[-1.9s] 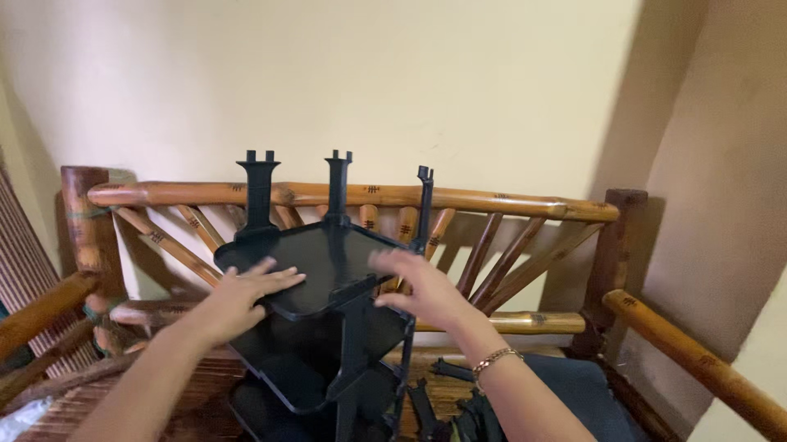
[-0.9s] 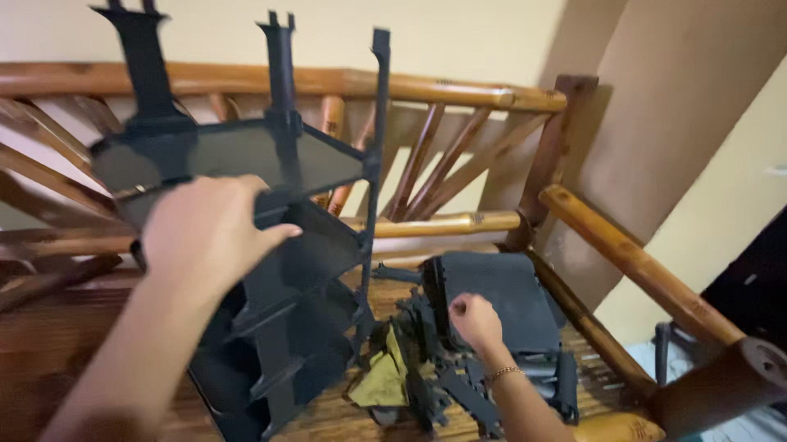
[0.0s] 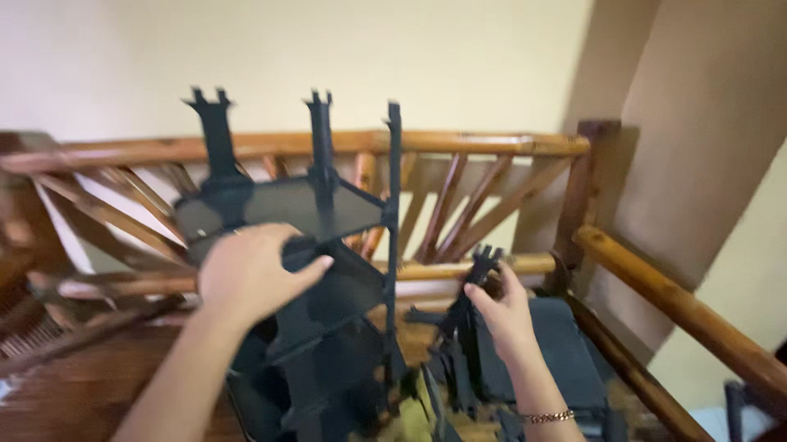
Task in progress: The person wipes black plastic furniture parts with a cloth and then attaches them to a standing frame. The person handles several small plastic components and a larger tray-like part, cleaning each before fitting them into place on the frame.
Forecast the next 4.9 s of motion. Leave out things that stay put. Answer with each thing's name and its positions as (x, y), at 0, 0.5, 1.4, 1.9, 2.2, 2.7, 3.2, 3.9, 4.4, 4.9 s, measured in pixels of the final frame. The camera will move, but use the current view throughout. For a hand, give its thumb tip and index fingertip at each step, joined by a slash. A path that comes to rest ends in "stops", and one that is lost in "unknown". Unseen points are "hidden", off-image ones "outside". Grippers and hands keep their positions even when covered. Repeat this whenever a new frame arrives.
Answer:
black plastic tiered rack: (301, 289) (84, 337) stops
black plastic support post: (470, 290) (413, 277) (339, 269) (378, 285) (361, 301) (347, 287) (344, 284) (331, 275) (326, 277) (359, 262)
olive green and gray cloth: (418, 415) (426, 394) (439, 358) (408, 225) (392, 254) (395, 231) (388, 251) (380, 254) (379, 265) (393, 257)
left hand: (325, 264)/(297, 239) (394, 291)/(418, 306) (297, 269)/(345, 268) (355, 283)/(375, 257) (334, 291)/(357, 266) (324, 285)/(361, 261) (307, 288)/(336, 262) (291, 279)/(326, 249) (298, 282)/(322, 252) (323, 280)/(319, 265)
right hand: (471, 287)/(479, 267) (414, 244)/(409, 239) (450, 311)/(457, 326) (389, 257)/(385, 224) (364, 275)/(369, 248) (363, 222)/(365, 208) (356, 240)/(356, 218) (353, 222)/(359, 215) (349, 218)/(352, 209) (363, 239)/(358, 229)

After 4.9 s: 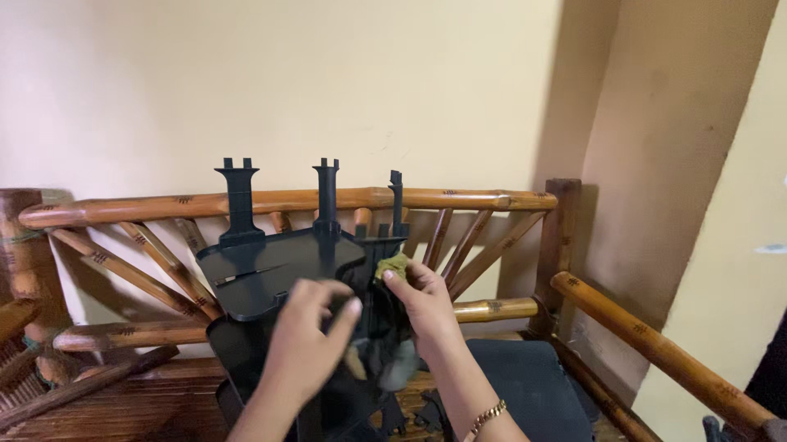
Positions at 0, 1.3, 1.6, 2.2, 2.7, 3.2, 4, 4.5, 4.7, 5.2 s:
black plastic support post: (378, 295) (352, 326) (343, 305) (342, 309) (353, 310) (338, 285) (373, 311) (368, 297) (373, 301) (370, 325)
olive green and gray cloth: (393, 295) (377, 343) (381, 338) (379, 345) (380, 326) (429, 319) (398, 321) (379, 337) (382, 344) (381, 324)
left hand: (354, 308)/(347, 297) (366, 296)/(356, 298) (354, 279)/(343, 286) (346, 279)/(339, 284) (363, 285)/(353, 293) (319, 294)/(315, 299) (365, 348)/(365, 328) (357, 338)/(359, 320) (360, 332)/(361, 313) (357, 351)/(358, 343)
right hand: (381, 277)/(376, 269) (363, 322)/(364, 324) (369, 324)/(366, 321) (375, 330)/(373, 322) (367, 302)/(377, 307) (459, 284)/(437, 288) (394, 304)/(388, 298) (365, 327)/(366, 304) (371, 313)/(374, 307) (373, 299)/(373, 300)

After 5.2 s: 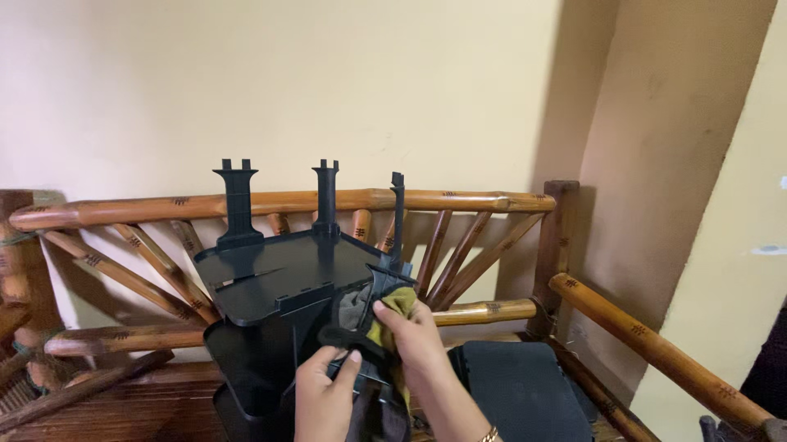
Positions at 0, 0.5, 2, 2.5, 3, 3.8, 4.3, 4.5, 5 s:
black plastic support post: (373, 327) (379, 346) (392, 344) (403, 352) (422, 336) (402, 320) (415, 331) (390, 321) (398, 325)
olive green and gray cloth: (384, 325) (396, 303) (430, 349) (438, 317) (452, 307) (436, 329) (439, 325) (443, 346) (425, 329)
left hand: (360, 353)/(360, 345) (372, 349)/(384, 326) (382, 336)/(402, 348) (390, 342)/(408, 361) (413, 331)/(422, 331) (394, 333)/(410, 329) (401, 343)/(411, 331) (377, 323)/(396, 330) (389, 328)/(403, 320)
right hand: (375, 300)/(375, 300) (394, 280)/(397, 271) (420, 307)/(414, 293) (445, 291)/(439, 279) (456, 269)/(441, 265) (436, 285)/(433, 283) (438, 319)/(435, 311) (455, 310)/(447, 289) (430, 321)/(428, 285)

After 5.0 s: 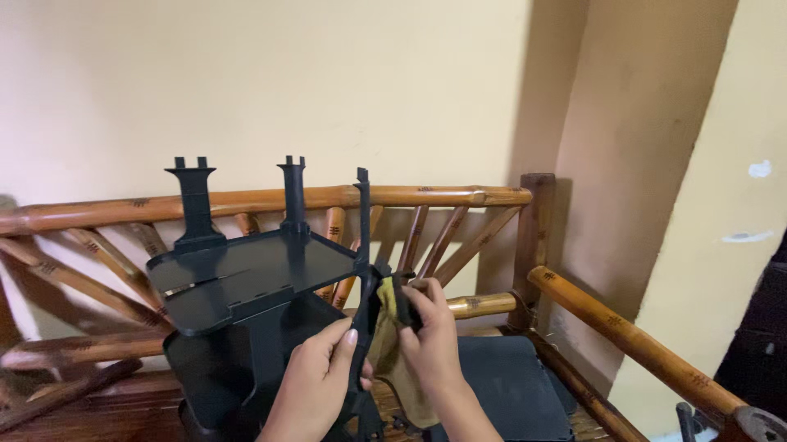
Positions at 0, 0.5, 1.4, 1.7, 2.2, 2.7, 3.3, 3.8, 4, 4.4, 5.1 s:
black plastic support post: (365, 329) (365, 339) (350, 342) (333, 309) (318, 310) (358, 332) (380, 355) (405, 347) (387, 359) (376, 340) (315, 299)
olive green and gray cloth: (393, 331) (382, 314) (362, 326) (344, 372) (391, 388) (423, 329) (415, 357) (432, 348) (447, 347) (391, 307) (387, 356)
left hand: (355, 333)/(371, 324) (356, 337)/(355, 344) (304, 315)/(345, 333) (295, 297)/(340, 312) (305, 314)/(330, 321) (367, 365)/(343, 323) (388, 364)/(390, 333) (402, 365)/(406, 356) (369, 341)/(395, 362) (362, 327)/(384, 349) (302, 287)/(317, 282)
right hand: (399, 324)/(396, 286) (389, 328)/(388, 290) (382, 346)/(363, 295) (355, 395)/(320, 352) (411, 394)/(388, 355) (480, 313)/(456, 293) (400, 306)/(401, 290) (457, 273)/(434, 291) (482, 271)/(454, 271) (387, 313)/(423, 269) (426, 309)/(411, 319)

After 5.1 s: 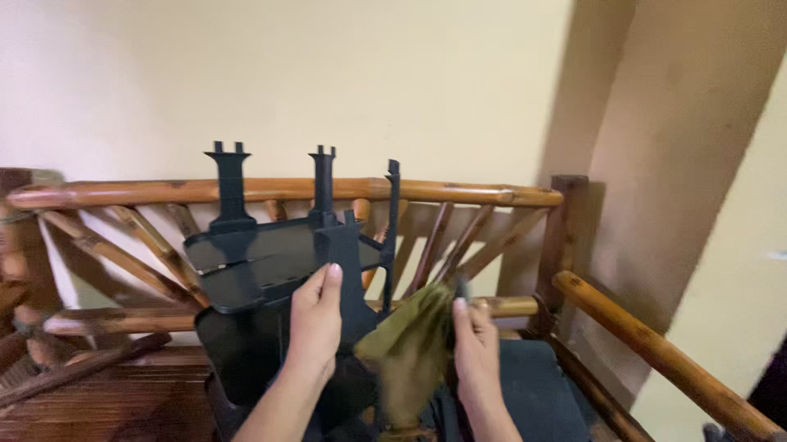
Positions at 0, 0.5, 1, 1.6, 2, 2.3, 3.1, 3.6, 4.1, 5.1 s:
black plastic support post: (346, 282) (337, 259) (365, 252) (362, 259) (363, 277) (383, 269) (394, 250) (398, 254) (394, 248) (426, 240)
olive green and gray cloth: (412, 344) (358, 309) (394, 377) (408, 323) (412, 362) (436, 341) (425, 321) (448, 342) (437, 349) (396, 340)
left hand: (334, 270)/(347, 267) (309, 255)/(332, 248) (375, 276)/(377, 255) (383, 281)/(382, 261) (372, 287)/(376, 264) (391, 286)/(399, 267) (407, 267)/(411, 249) (408, 263)/(416, 254) (408, 280)/(409, 280) (307, 317)/(298, 295)
right hand: (454, 301)/(437, 310) (368, 346)/(362, 319) (387, 345)/(392, 317) (403, 323)/(409, 316) (418, 351)/(422, 336) (440, 316)/(439, 307) (423, 307)/(418, 305) (456, 329)/(461, 320) (453, 296)/(441, 295) (407, 256)/(399, 271)

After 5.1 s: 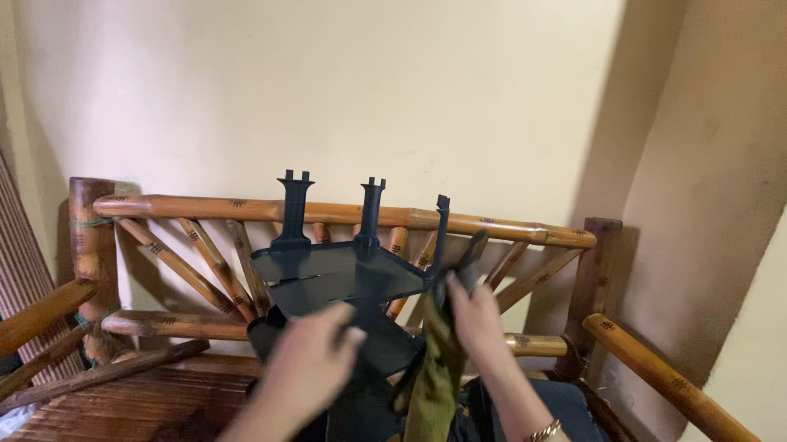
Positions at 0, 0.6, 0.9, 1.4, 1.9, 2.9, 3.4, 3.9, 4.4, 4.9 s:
black plastic tiered rack: (342, 325) (329, 324) (334, 329) (322, 320) (325, 323) (323, 314) (325, 316) (314, 324) (310, 316) (308, 317)
black plastic support post: (465, 268) (398, 242) (365, 251) (352, 248) (355, 247) (342, 255) (343, 248) (288, 247) (261, 240) (240, 233)
left hand: (363, 332)/(354, 311) (342, 311)/(324, 288) (341, 323)/(320, 275) (332, 323)/(310, 292) (337, 326)/(316, 291) (329, 328)/(314, 300) (324, 321)/(316, 300) (280, 304)/(263, 275) (275, 249)/(242, 238) (259, 242)/(227, 210)
right hand: (448, 282)/(438, 295) (377, 217)/(388, 212) (351, 216)/(363, 212) (335, 215)/(346, 210) (335, 218)/(349, 213) (322, 248)/(338, 230) (320, 248)/(340, 236) (410, 244)/(437, 220) (372, 249)/(379, 244) (298, 277)/(331, 263)

